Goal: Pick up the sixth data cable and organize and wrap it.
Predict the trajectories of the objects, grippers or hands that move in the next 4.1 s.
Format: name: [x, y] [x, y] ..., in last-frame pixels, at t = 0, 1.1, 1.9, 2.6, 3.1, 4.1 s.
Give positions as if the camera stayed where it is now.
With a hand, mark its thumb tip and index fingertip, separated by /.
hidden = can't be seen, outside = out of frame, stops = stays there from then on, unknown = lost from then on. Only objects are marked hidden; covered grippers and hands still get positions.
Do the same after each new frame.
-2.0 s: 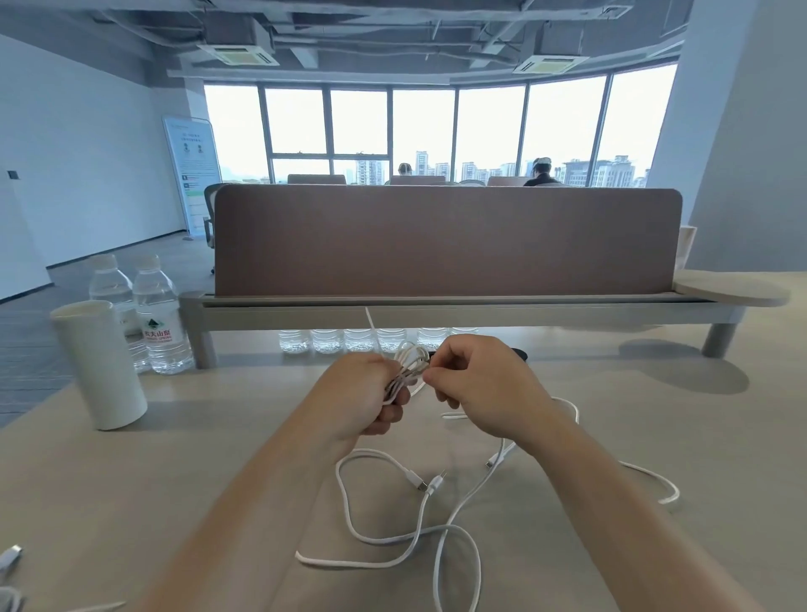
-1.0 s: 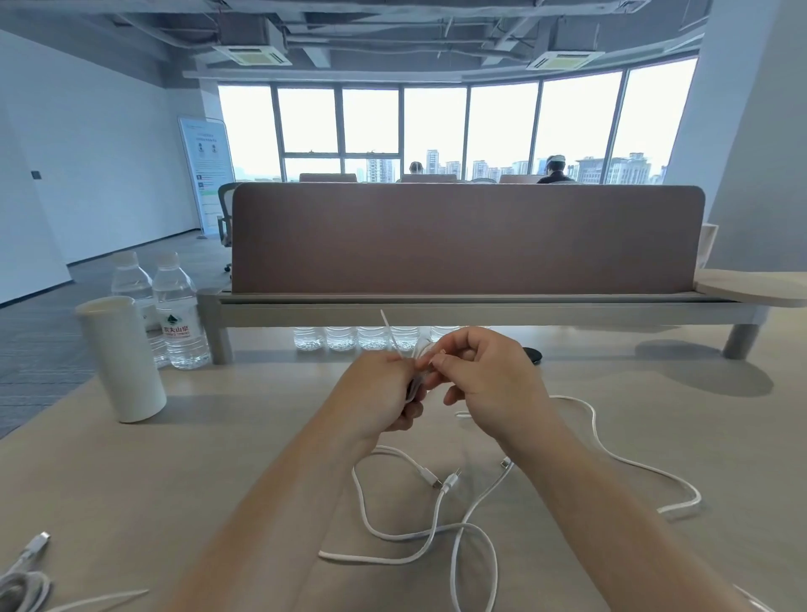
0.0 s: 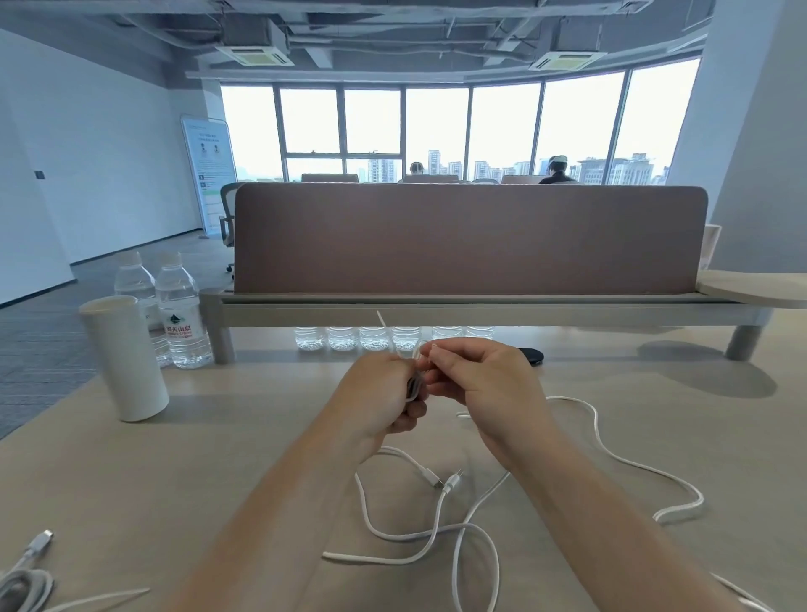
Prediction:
coiled white data cable: [415, 381] [418, 381] [429, 402] [424, 375] [423, 377] [422, 371]
white zip tie: [391, 336] [395, 341] [436, 354] [440, 359] [430, 357] [434, 354]
left hand: [419, 372]/[426, 381] [420, 382]/[424, 383] [431, 388]/[449, 404] [420, 378]/[427, 347] [426, 366]/[428, 367] [424, 355]/[422, 365]
right hand: [434, 351]/[422, 354] [428, 360]/[430, 361] [443, 360]/[440, 361] [450, 355]/[446, 353] [435, 351]/[432, 361] [443, 354]/[435, 353]

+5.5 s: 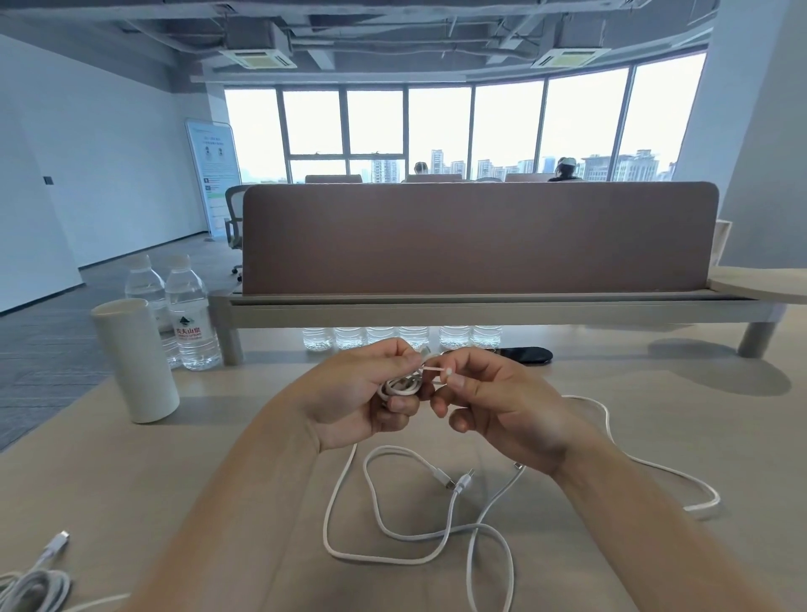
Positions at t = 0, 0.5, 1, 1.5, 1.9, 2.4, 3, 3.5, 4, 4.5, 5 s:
coiled white data cable: [402, 382] [400, 384] [403, 388] [414, 392] [413, 385] [429, 371] [428, 365] [423, 346] [430, 351] [428, 349] [435, 348]
white zip tie: [432, 370] [432, 371] [431, 374] [433, 368] [428, 365] [434, 356] [431, 351] [427, 368] [432, 369] [436, 368] [431, 373]
left hand: [426, 362]/[411, 368] [427, 363]/[410, 369] [427, 366]/[413, 374] [430, 359]/[430, 376] [426, 359]/[422, 378] [433, 338]/[445, 306] [432, 346]/[431, 382] [421, 340]/[413, 376] [410, 360]/[431, 370] [432, 349]/[432, 359] [419, 356]/[423, 379]

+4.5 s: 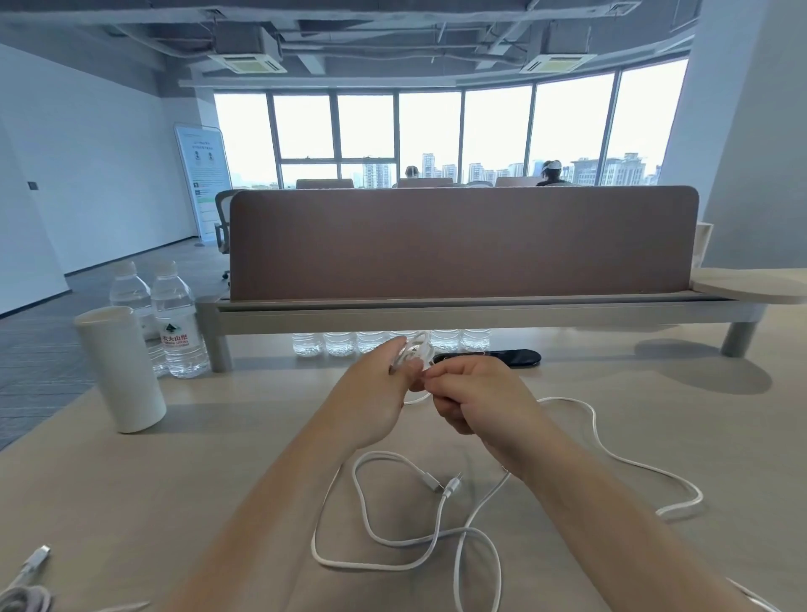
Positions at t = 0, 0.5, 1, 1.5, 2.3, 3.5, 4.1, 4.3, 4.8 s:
coiled white data cable: [415, 353] [422, 353] [429, 359] [416, 350] [423, 361] [209, 473] outside outside outside
white zip tie: [422, 372] [418, 378] [422, 381] [415, 378] [421, 383] [207, 487] outside outside outside
left hand: [418, 353]/[419, 363] [406, 361]/[410, 384] [413, 376]/[423, 362] [410, 360]/[415, 363] [415, 376]/[424, 381] [167, 498]/[192, 499] outside outside outside
right hand: [431, 384]/[419, 397] [426, 386]/[416, 398] [428, 384]/[425, 400] [420, 382]/[419, 395] [424, 394]/[422, 406] [224, 468]/[219, 497] outside outside outside

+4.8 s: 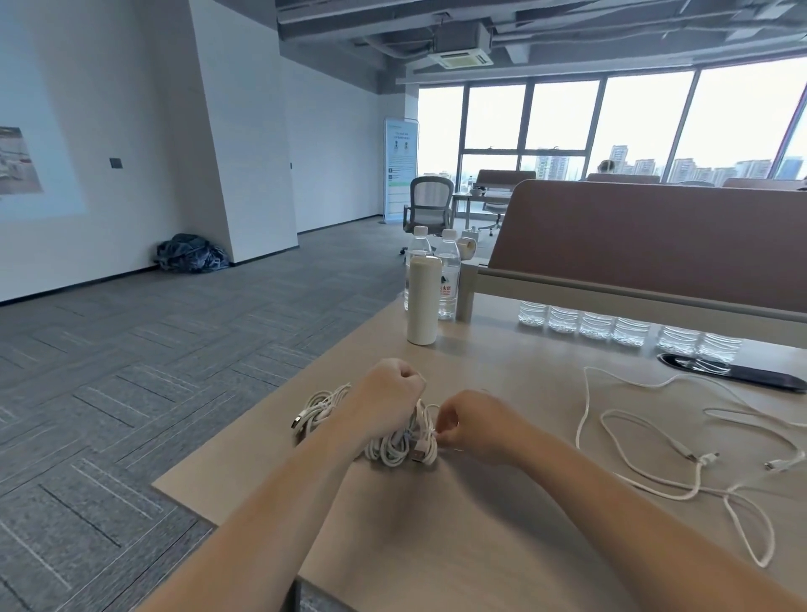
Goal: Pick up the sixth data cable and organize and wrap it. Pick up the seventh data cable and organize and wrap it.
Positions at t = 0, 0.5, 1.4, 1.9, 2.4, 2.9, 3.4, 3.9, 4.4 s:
white zip tie: [436, 435] [472, 445] stops
white data cable: [743, 498] [743, 498] [741, 515] [747, 517] outside outside outside outside outside
long white data cable: [706, 380] [706, 380] [745, 388] [787, 392] [785, 408] outside stops
left hand: [415, 381]/[421, 394] [480, 357]/[494, 367] [698, 455]/[708, 471] [679, 466]/[683, 478] [676, 433]/[685, 439] [707, 438]/[711, 459] outside outside outside
right hand: [430, 435]/[440, 436] [500, 379]/[502, 393] [732, 522]/[759, 521] [732, 520]/[780, 535] outside outside outside outside outside

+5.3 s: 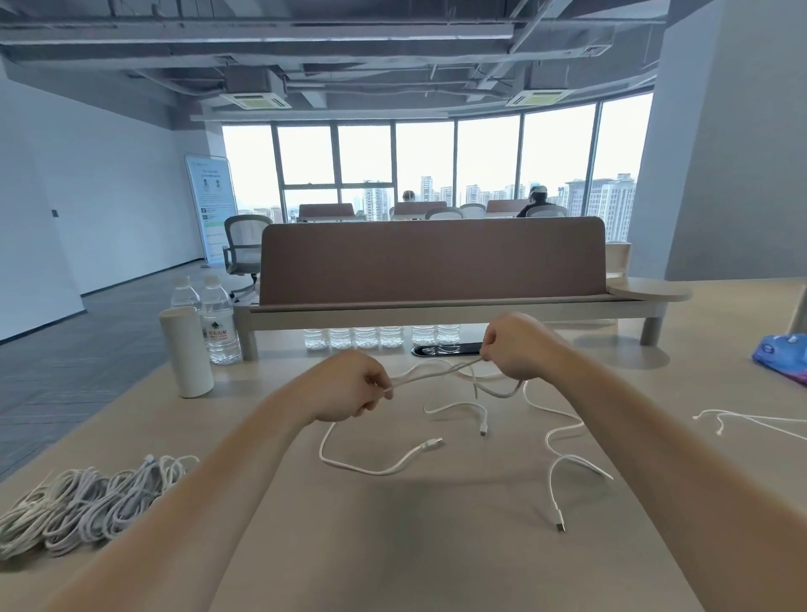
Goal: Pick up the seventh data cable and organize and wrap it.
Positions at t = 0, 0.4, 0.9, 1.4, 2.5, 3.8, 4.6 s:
white data cable: [436, 372] [423, 368] [416, 373] [409, 333] [407, 335] [369, 343] [394, 337]
left hand: [371, 387]/[385, 400] [347, 386]/[372, 395] [406, 383]/[405, 399] [368, 366]/[373, 376] [362, 347]/[370, 364] [324, 361]/[338, 369] [372, 333]/[372, 358]
right hand: [489, 349]/[487, 355] [481, 349]/[484, 358] [420, 358]/[418, 358] [441, 355]/[450, 373] [435, 340]/[438, 350] [419, 355]/[439, 378] [435, 355]/[443, 373]

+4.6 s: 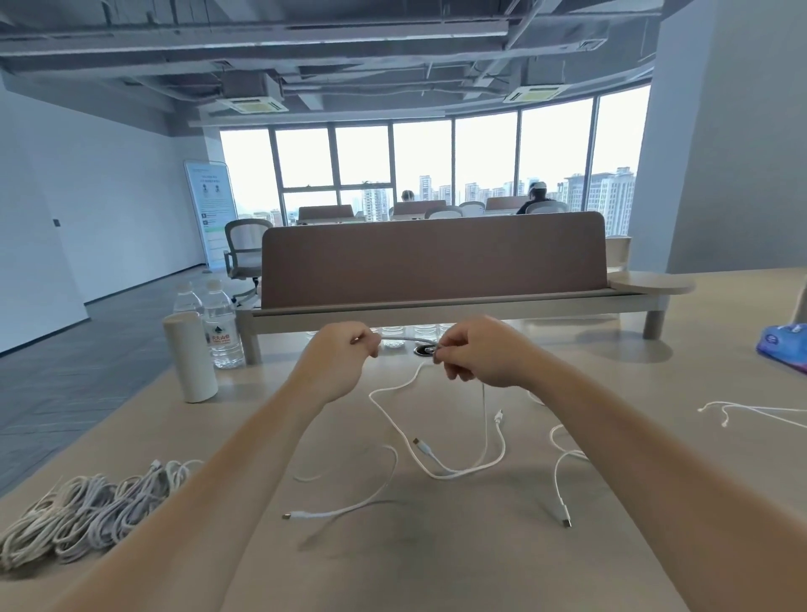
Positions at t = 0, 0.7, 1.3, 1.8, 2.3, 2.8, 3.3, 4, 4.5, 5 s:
white data cable: [396, 337] [387, 333] [375, 336] [364, 419] [374, 438] [401, 438] [363, 383] [391, 401] [391, 397] [367, 380]
left hand: [374, 333]/[375, 358] [362, 337]/[378, 355] [361, 342]/[376, 355] [398, 361]/[409, 375] [366, 369]/[386, 379] [390, 366]/[411, 368] [347, 343]/[365, 349] [394, 378]/[409, 408] [387, 347]/[425, 394] [358, 334]/[386, 372]
right hand: [438, 353]/[446, 371] [454, 374]/[452, 382] [441, 367]/[435, 366] [412, 370]/[425, 379] [425, 354]/[430, 370] [407, 343]/[412, 359] [396, 401]/[394, 416] [398, 361]/[406, 372] [400, 368]/[406, 379] [422, 408]/[425, 416]

